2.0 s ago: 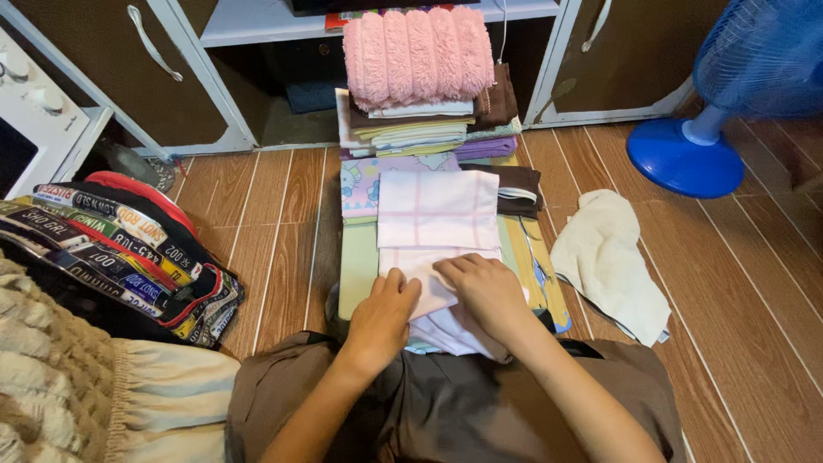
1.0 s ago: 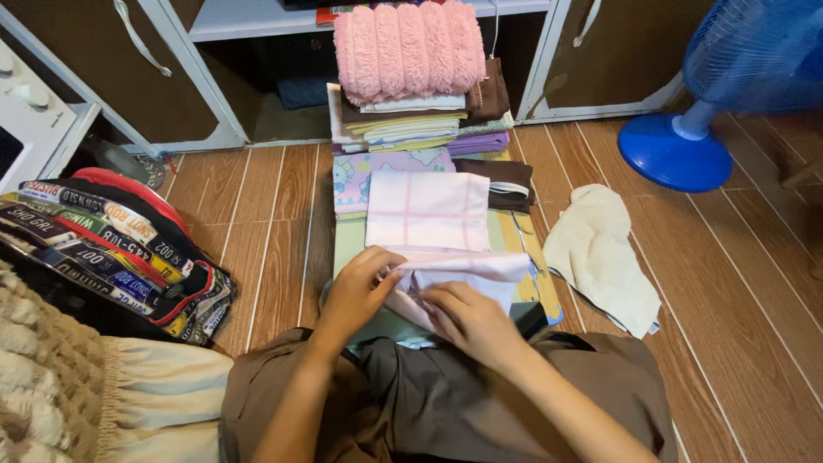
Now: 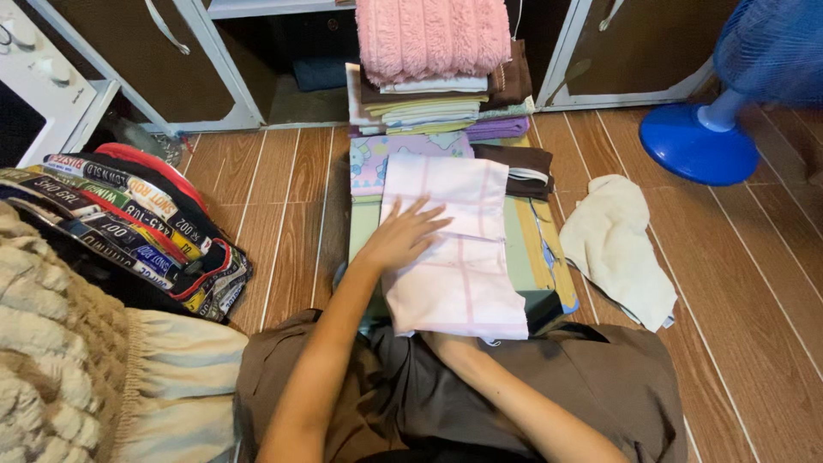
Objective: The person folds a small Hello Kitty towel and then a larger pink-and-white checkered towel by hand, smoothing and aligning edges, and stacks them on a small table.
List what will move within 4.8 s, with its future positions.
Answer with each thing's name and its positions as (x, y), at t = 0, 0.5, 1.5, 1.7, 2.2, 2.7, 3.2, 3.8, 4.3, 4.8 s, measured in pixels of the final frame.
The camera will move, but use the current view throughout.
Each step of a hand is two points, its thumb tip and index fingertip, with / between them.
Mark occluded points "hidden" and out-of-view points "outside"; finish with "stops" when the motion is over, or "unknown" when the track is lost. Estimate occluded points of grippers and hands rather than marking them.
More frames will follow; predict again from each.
pink-and-white checkered towel: (450, 251) (441, 298) (437, 299) (439, 296) (440, 292) (437, 290) (439, 288) (440, 284) (440, 276) (436, 277)
left hand: (438, 241)/(451, 219) (443, 243)/(455, 222) (438, 246)/(442, 217) (426, 242)/(425, 213) (412, 236)/(414, 211) (412, 235)/(414, 212) (413, 236)/(415, 212) (379, 218)/(355, 197) (416, 248)/(420, 221) (395, 226)/(392, 215)
right hand: (414, 318)/(418, 305) (396, 403)/(402, 397) (434, 241)/(443, 208) (444, 235)/(460, 203) (448, 236)/(463, 207) (448, 234)/(462, 206) (448, 235)/(464, 205) (481, 220)/(507, 205) (411, 249)/(413, 219) (434, 242)/(444, 213)

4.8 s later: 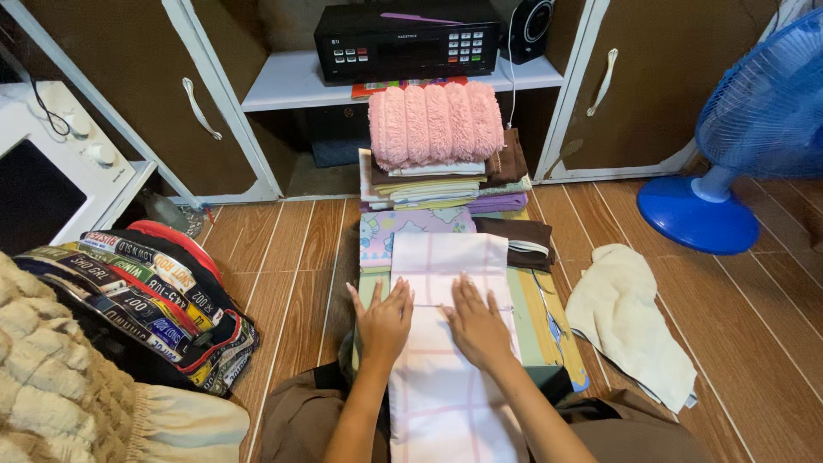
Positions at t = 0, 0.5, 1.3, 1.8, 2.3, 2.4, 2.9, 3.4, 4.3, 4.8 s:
pink-and-white checkered towel: (450, 347) (458, 341) (461, 344) (466, 339) (463, 338) (463, 338) (466, 344) (465, 344) (462, 337) (463, 354)
left hand: (410, 295)/(407, 283) (408, 290)/(389, 264) (448, 311)/(437, 278) (442, 308)/(409, 278) (414, 301)/(403, 287) (410, 299)/(403, 288) (420, 303)/(411, 276) (419, 313)/(416, 287) (409, 295)/(412, 268) (395, 285)/(402, 272)
right hand: (448, 311)/(458, 282) (477, 301)/(503, 274) (468, 304)/(480, 276) (487, 298)/(502, 271) (504, 299)/(524, 284) (509, 291)/(526, 278) (502, 304)/(512, 280) (510, 323)/(511, 298) (508, 296)/(501, 277) (512, 288)/(505, 280)

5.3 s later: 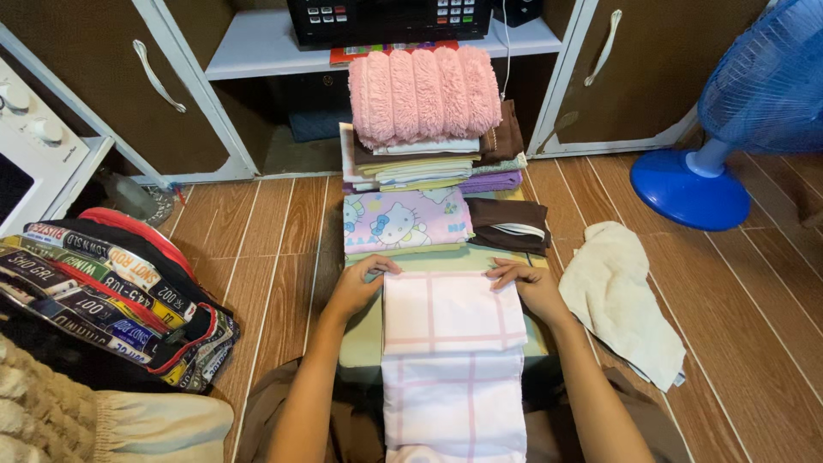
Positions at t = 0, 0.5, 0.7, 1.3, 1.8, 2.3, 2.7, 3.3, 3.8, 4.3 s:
pink-and-white checkered towel: (454, 363) (455, 358) (454, 360) (455, 380) (456, 384) stops
left hand: (387, 277)/(393, 269) (389, 269)/(393, 268) (393, 270)/(391, 268) (429, 287)/(424, 266) (435, 304)/(430, 274) (436, 303)/(419, 272) (392, 308)/(371, 282) (444, 321)/(442, 286) (433, 318)/(416, 282) (412, 315)/(393, 281)
right hand: (516, 288)/(497, 288) (517, 285)/(499, 287) (517, 285)/(500, 288) (468, 290)/(464, 274) (443, 300)/(456, 268) (451, 300)/(467, 268) (483, 300)/(510, 273) (444, 310)/(448, 279) (457, 309)/(464, 278) (490, 308)/(504, 279)

